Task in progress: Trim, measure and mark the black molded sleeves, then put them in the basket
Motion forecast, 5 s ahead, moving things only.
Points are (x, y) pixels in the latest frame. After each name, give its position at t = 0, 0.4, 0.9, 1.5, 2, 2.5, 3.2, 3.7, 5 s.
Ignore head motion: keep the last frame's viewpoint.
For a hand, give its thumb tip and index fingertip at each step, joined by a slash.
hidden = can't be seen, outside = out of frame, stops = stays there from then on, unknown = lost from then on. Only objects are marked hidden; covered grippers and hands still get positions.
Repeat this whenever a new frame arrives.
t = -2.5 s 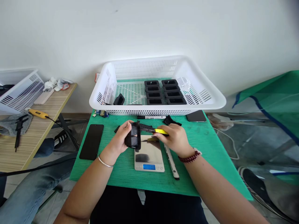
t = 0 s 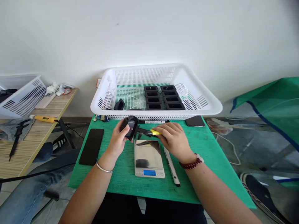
black molded sleeve: (129, 128) (127, 130) (129, 133) (131, 135) (128, 132) (129, 133) (134, 140) stops
yellow and black utility knife: (156, 133) (162, 135) (161, 134) (163, 134) (161, 137) (162, 134) (165, 134) stops
left hand: (130, 126)/(130, 122) (129, 126)/(130, 121) (132, 128)/(133, 123) (133, 129)/(135, 126) (130, 127)/(132, 124) (131, 128)/(133, 124) (136, 134)/(139, 131) (136, 133)/(139, 130) (134, 132)/(137, 133)
right hand: (157, 133)/(152, 129) (155, 136)/(160, 134) (155, 135)/(161, 136) (156, 136)/(162, 135) (154, 139)/(160, 137) (155, 136)/(161, 135) (156, 137)/(160, 135) (157, 136)/(162, 135) (157, 138)/(163, 136)

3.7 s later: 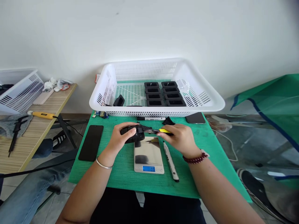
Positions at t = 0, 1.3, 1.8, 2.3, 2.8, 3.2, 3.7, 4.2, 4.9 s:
black molded sleeve: (133, 134) (133, 135) (132, 134) (135, 137) (137, 142) (133, 136) (134, 136) (134, 134) (132, 132)
yellow and black utility knife: (164, 131) (166, 132) (163, 135) (166, 133) (172, 126) (167, 134) (166, 133) stops
left hand: (137, 129)/(139, 126) (134, 129)/(137, 129) (134, 126)/(134, 129) (136, 131)/(138, 131) (136, 132)/(140, 133) (133, 127)/(136, 128) (136, 130)/(138, 130) (134, 126)/(137, 128) (131, 124)/(135, 127)
right hand: (157, 133)/(163, 132) (158, 135)/(164, 133) (157, 138)/(163, 135) (158, 136)/(164, 134) (164, 128)/(171, 126) (158, 135)/(166, 134) (158, 134)/(166, 133) (159, 133)/(167, 133) (158, 131)/(166, 133)

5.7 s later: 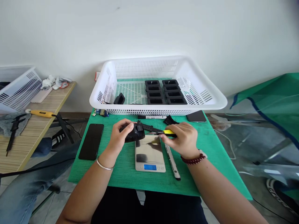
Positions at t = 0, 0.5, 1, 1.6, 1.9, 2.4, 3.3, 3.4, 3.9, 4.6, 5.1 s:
black molded sleeve: (133, 132) (136, 136) (138, 141) (145, 147) (134, 131) (139, 137) (140, 123) (139, 125) (135, 123) (132, 123) (127, 123)
yellow and black utility knife: (169, 132) (168, 133) (172, 129) (164, 127) (166, 129) (171, 124) (169, 124) (170, 125) (167, 130) stops
left hand: (133, 124)/(135, 127) (136, 129)/(139, 130) (138, 133)/(142, 133) (144, 140)/(147, 136) (133, 124)/(135, 125) (140, 132)/(142, 130) (141, 131)/(140, 118) (143, 133)/(137, 116) (131, 123)/(132, 120) (125, 123)/(128, 118) (120, 120)/(124, 115)
right hand: (159, 131)/(167, 132) (158, 135)/(165, 133) (161, 130)/(166, 129) (157, 128)/(163, 128) (159, 128)/(163, 130) (162, 124)/(167, 126) (161, 125)/(165, 126) (162, 124)/(166, 126) (158, 131)/(164, 130) (159, 130)/(164, 130) (159, 130)/(162, 129)

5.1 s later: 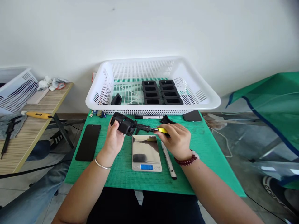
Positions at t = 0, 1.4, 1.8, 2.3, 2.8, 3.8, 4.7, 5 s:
black molded sleeve: (123, 124) (129, 137) (129, 138) (121, 129) (124, 131) (129, 144) (130, 143) (127, 140)
yellow and black utility knife: (163, 130) (157, 143) (155, 144) (151, 141) (149, 141) (152, 148) (154, 140) (155, 134)
left hand: (116, 121)/(120, 116) (127, 126)/(131, 130) (127, 127)/(131, 130) (116, 120)/(118, 123) (117, 120)/(121, 124) (129, 134)/(135, 133) (130, 131)/(134, 134) (128, 128)/(132, 132)
right hand: (155, 130)/(158, 129) (149, 143)/(150, 141) (148, 144)/(149, 142) (146, 140)/(148, 141) (145, 139)/(148, 140) (149, 145)/(150, 142) (148, 143)/(149, 141) (148, 138)/(150, 137)

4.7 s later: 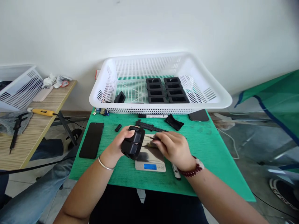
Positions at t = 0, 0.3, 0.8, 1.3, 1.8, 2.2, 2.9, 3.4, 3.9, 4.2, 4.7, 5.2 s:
black molded sleeve: (133, 142) (131, 139) (136, 135) (130, 125) (132, 123) (133, 126) (136, 128) (134, 126) (134, 130) (135, 132) (137, 139) (143, 139)
yellow and black utility knife: (159, 140) (159, 134) (163, 132) (165, 129) (165, 128) (161, 131) (164, 129) (163, 130) (160, 135) (162, 139) (167, 133) (168, 131)
left hand: (134, 130)/(138, 132) (132, 127)/(135, 131) (138, 133)/(139, 130) (133, 124)/(134, 119) (134, 121)/(131, 121) (136, 123)/(135, 121) (136, 123)/(136, 123) (135, 122)/(134, 121) (131, 125)/(135, 124) (133, 127)/(136, 126) (134, 133)/(140, 130) (144, 142)/(145, 131)
right hand: (152, 142)/(153, 140) (153, 137)/(154, 137) (157, 131)/(157, 130) (160, 128)/(160, 128) (160, 127)/(160, 127) (156, 130)/(158, 130) (158, 130)/(159, 129) (158, 130)/(158, 129) (155, 134)/(157, 135) (156, 137)/(158, 136) (160, 133)/(160, 132) (161, 130)/(161, 128)

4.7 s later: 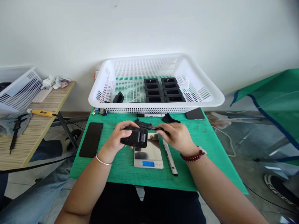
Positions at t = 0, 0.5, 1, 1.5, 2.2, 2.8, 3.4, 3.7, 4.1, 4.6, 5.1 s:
black molded sleeve: (135, 137) (141, 137) (140, 129) (140, 129) (138, 127) (137, 126) (138, 126) (139, 127) (135, 123) (140, 127) (141, 129)
left hand: (132, 131)/(137, 128) (141, 140)/(143, 129) (143, 136)/(144, 121) (144, 136)/(144, 122) (141, 132)/(144, 121) (141, 130)/(143, 121) (142, 130)/(142, 119) (142, 131)/(143, 120) (139, 127)/(138, 117) (144, 134)/(143, 121) (145, 136)/(144, 122)
right hand: (157, 131)/(158, 130) (158, 128)/(158, 127) (158, 129)/(159, 128) (157, 130)/(158, 129) (159, 125)/(161, 126) (157, 127)/(159, 127) (156, 127)/(158, 127) (157, 126)/(159, 127) (155, 128)/(158, 129) (157, 128)/(157, 127) (159, 129)/(159, 127)

